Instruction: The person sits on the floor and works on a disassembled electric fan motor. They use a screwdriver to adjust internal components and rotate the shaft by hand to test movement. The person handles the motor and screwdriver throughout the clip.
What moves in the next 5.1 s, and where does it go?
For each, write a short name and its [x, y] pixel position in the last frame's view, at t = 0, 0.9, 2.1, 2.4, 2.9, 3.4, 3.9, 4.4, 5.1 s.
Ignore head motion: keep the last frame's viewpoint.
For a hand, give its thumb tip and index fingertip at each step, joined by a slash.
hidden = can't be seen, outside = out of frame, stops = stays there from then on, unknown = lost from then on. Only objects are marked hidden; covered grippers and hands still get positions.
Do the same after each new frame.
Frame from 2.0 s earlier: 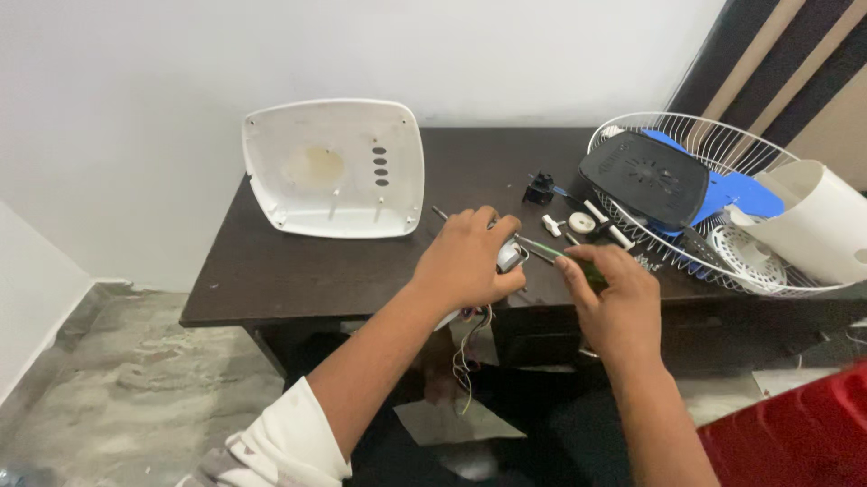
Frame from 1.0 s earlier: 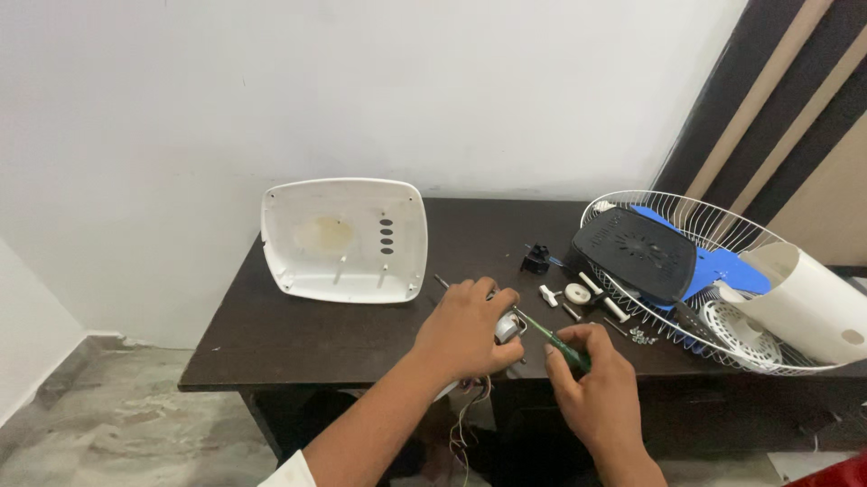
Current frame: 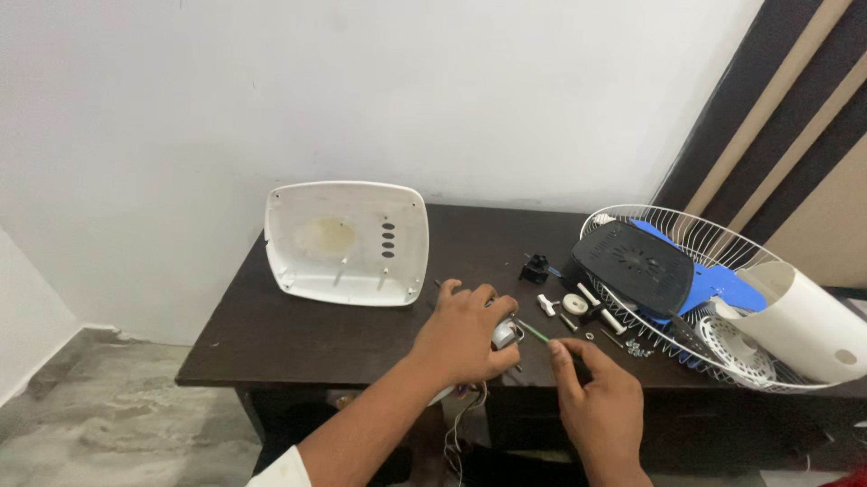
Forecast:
grey metal fan motor with wires: [496, 334] [496, 334] [491, 336] [503, 378] [467, 480] outside outside outside outside
green-handled screwdriver: [554, 346] [541, 344] [556, 338] [576, 361] [506, 345] [494, 364] stops
long metal bolt: [536, 337] [536, 337] [536, 337] [536, 337] [536, 337] [536, 337] [536, 337] [552, 353] outside
left hand: [509, 351]/[510, 310] [509, 356]/[507, 308] [519, 341]/[508, 305] [516, 372]/[509, 343] [460, 455]/[469, 445] outside/[456, 471] outside/[462, 482] [434, 477]/[454, 486] [449, 484]/outside
right hand: [550, 349]/[558, 346] [533, 354]/[541, 345] [566, 339]/[540, 351] [575, 371]/[583, 350] [504, 354]/[512, 342] [548, 358]/[557, 348] [557, 360]/[564, 364] [582, 371]/[577, 366] outside

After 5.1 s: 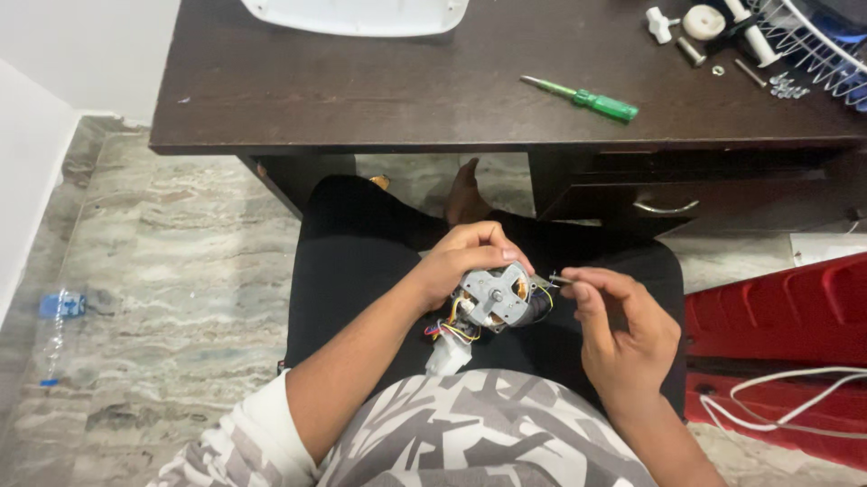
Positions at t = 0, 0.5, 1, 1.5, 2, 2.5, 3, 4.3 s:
grey metal fan motor with wires: [496, 294] [489, 296] [492, 295] [488, 289] [488, 288] [500, 277] [537, 189] [515, 162]
long metal bolt: [562, 280] [534, 293] [521, 278] [513, 270] [516, 267] hidden hidden hidden
left hand: [509, 253]/[500, 261] [502, 255]/[491, 260] [507, 267]/[520, 269] [499, 261]/[517, 262] [497, 258]/[512, 260] [502, 237]/[514, 234] [532, 96]/[515, 19] [556, 246]/[452, 86]
right hand: [577, 282]/[578, 274] [546, 294]/[561, 288] [532, 287]/[538, 281] [524, 279]/[530, 272] [529, 277]/[530, 270] [531, 251]/[498, 255] [588, 138]/[532, 174] [565, 115]/[535, 147]

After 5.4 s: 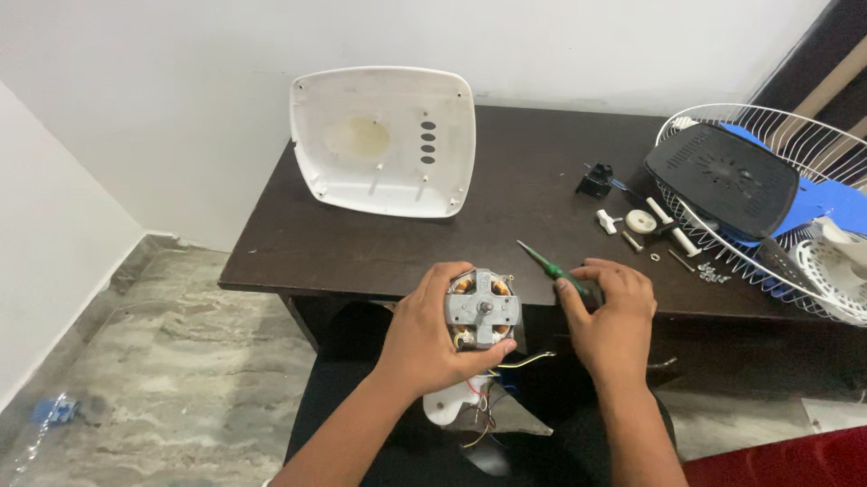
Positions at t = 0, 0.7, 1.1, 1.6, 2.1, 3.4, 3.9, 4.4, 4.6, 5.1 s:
green-handled screwdriver: [554, 271] [611, 277] [571, 245] [582, 237] [548, 259] [520, 272] [519, 269] [520, 266] [519, 262] [520, 276]
right hand: [562, 284]/[577, 277] [608, 288]/[628, 258] [577, 255]/[607, 209] [594, 233]/[614, 185] [561, 262]/[566, 232] [534, 270]/[522, 229] [516, 274]/[518, 241] [510, 264]/[503, 218] [510, 258]/[504, 213] [527, 277]/[514, 229]

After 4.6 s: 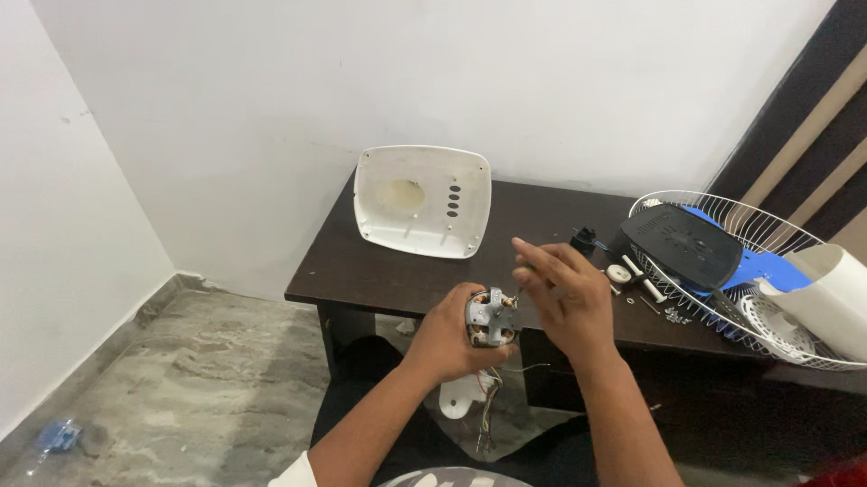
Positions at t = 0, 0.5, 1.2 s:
right hand: [518, 273]/[516, 240] [531, 282]/[524, 246] [521, 273]/[533, 260]

